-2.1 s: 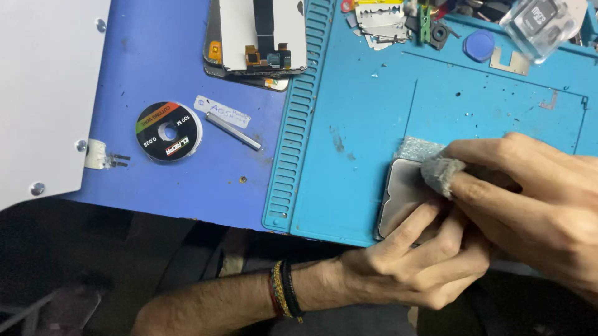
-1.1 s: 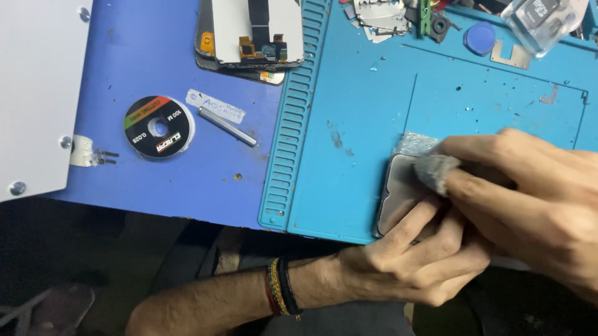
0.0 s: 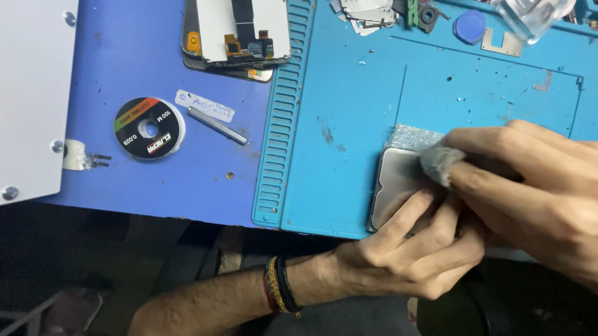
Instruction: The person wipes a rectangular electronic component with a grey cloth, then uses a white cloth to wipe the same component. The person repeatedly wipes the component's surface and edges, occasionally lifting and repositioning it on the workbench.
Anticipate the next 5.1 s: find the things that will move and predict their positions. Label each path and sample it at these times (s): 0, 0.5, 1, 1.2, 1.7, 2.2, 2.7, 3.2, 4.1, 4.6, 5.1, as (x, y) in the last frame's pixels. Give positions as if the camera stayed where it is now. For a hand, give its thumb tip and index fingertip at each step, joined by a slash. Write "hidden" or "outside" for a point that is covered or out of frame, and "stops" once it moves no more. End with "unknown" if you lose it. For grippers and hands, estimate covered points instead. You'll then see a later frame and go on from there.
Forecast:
grey cloth: (439, 164) (446, 166) (431, 165) (458, 167) (445, 166) (434, 160) (432, 162) (448, 168) (450, 166) (444, 165) (440, 165)
left hand: (469, 241)/(473, 217) (472, 245)/(479, 216) (473, 246)/(491, 214) (470, 242)/(473, 216) (474, 245)/(480, 214) (470, 247)/(479, 218) (466, 247)/(477, 214) (466, 247)/(473, 216) (469, 246)/(474, 216) (475, 243)/(481, 212) (470, 246)/(484, 212)
right hand: (457, 184)/(435, 164) (466, 187)/(436, 163) (445, 172)/(433, 170) (475, 183)/(452, 168) (463, 183)/(441, 170) (449, 183)/(427, 166) (441, 184)/(431, 169) (458, 191)/(442, 175) (465, 194)/(442, 169) (473, 187)/(443, 161) (470, 192)/(441, 152)

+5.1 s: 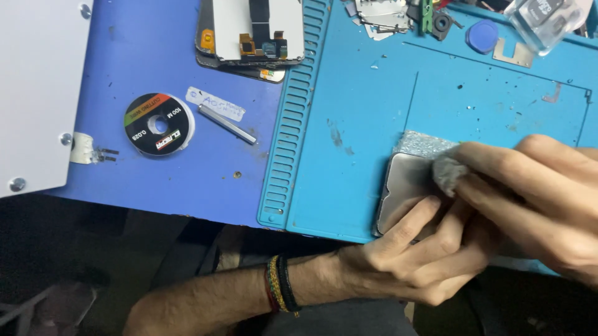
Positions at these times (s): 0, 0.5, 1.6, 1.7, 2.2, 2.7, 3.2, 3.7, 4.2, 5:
grey cloth: (448, 174) (462, 176) (453, 176) (465, 181) (455, 177) (443, 176) (448, 175) (457, 180) (462, 177) (458, 178)
left hand: (477, 256)/(491, 222) (480, 255)/(490, 218) (489, 256)/(498, 220) (485, 252)/(488, 224) (493, 251)/(503, 217) (482, 255)/(496, 221) (480, 255)/(488, 224) (486, 258)/(497, 220) (476, 255)/(480, 225) (479, 259)/(487, 224)
right hand: (479, 202)/(450, 161) (494, 303)/(461, 172) (468, 257)/(455, 170) (490, 236)/(469, 179) (495, 216)/(464, 171) (473, 215)/(451, 168) (461, 252)/(448, 168) (464, 271)/(447, 175) (477, 208)/(465, 181) (473, 246)/(460, 184)

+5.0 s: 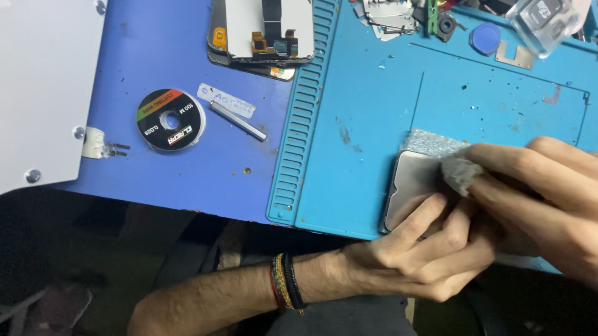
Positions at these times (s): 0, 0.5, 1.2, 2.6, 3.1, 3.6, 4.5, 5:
grey cloth: (460, 174) (467, 177) (477, 178) (512, 186) (509, 188) (517, 188) (519, 192) (528, 189)
left hand: (481, 252)/(488, 219) (481, 248)/(482, 221) (481, 245)/(482, 220) (507, 230)/(519, 208) (507, 233)/(516, 209) (506, 233)/(522, 209) (510, 229)/(523, 211) (510, 224)/(517, 211)
right hand: (476, 239)/(462, 180) (487, 207)/(468, 174) (501, 274)/(476, 177) (529, 241)/(506, 189) (537, 218)/(510, 183) (536, 212)/(513, 193) (546, 217)/(538, 196) (539, 212)/(514, 191)

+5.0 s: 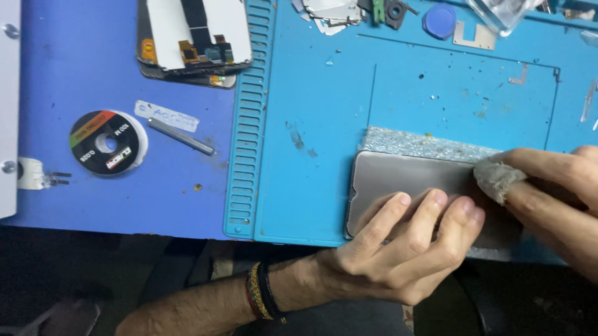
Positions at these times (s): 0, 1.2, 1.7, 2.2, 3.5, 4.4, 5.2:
grey cloth: (497, 179) (484, 184) (481, 180) (485, 178) (491, 181) (483, 179) (492, 177)
left hand: (474, 221)/(478, 206) (469, 228)/(485, 204) (468, 235)/(485, 206) (468, 228)/(482, 203) (473, 229)/(487, 208) (470, 238)/(489, 207) (481, 229)/(491, 209)
right hand: (509, 203)/(484, 182) (505, 249)/(482, 184) (502, 201)/(478, 177) (507, 202)/(483, 183) (514, 206)/(495, 190) (510, 207)/(478, 177) (517, 206)/(493, 180)

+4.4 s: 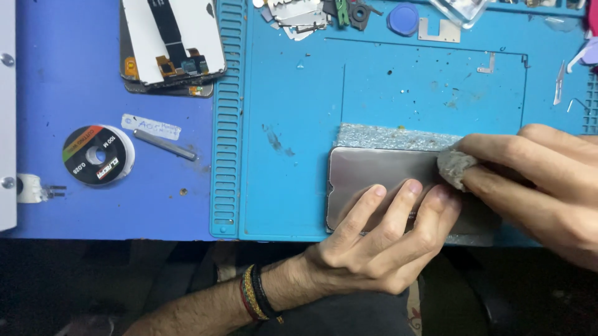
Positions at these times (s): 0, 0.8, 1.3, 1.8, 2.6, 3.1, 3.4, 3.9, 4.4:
grey cloth: (455, 167) (464, 164) (479, 166) (463, 168) (452, 168) (459, 166) (458, 178) (479, 165) (479, 164)
left hand: (442, 223)/(458, 193) (453, 214)/(461, 195) (457, 209)/(464, 195) (445, 215)/(459, 192) (440, 228)/(458, 193) (440, 228)/(459, 195) (438, 230)/(460, 195) (449, 211)/(454, 194) (452, 210)/(453, 198)
right hand: (481, 191)/(451, 166) (488, 190)/(466, 167) (488, 191)/(474, 170) (475, 190)/(458, 178) (465, 195)/(447, 173) (470, 189)/(457, 175) (475, 203)/(450, 184) (487, 179)/(475, 172) (483, 181)/(470, 167)

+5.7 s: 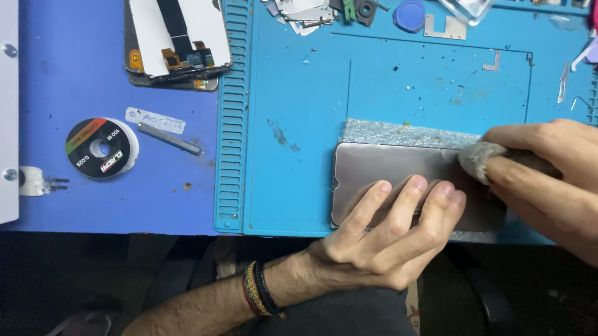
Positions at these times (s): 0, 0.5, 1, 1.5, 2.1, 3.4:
grey cloth: (479, 160) (464, 161) (595, 154) (488, 242) outside (313, 311)
left hand: (454, 206)/(461, 191) (450, 222)/(467, 191) (453, 206)/(460, 194) (471, 299)/(488, 246) outside (293, 307)/(294, 325)
right hand: (489, 175)/(484, 172) (475, 178)/(462, 167) (541, 151)/(537, 143) unknown

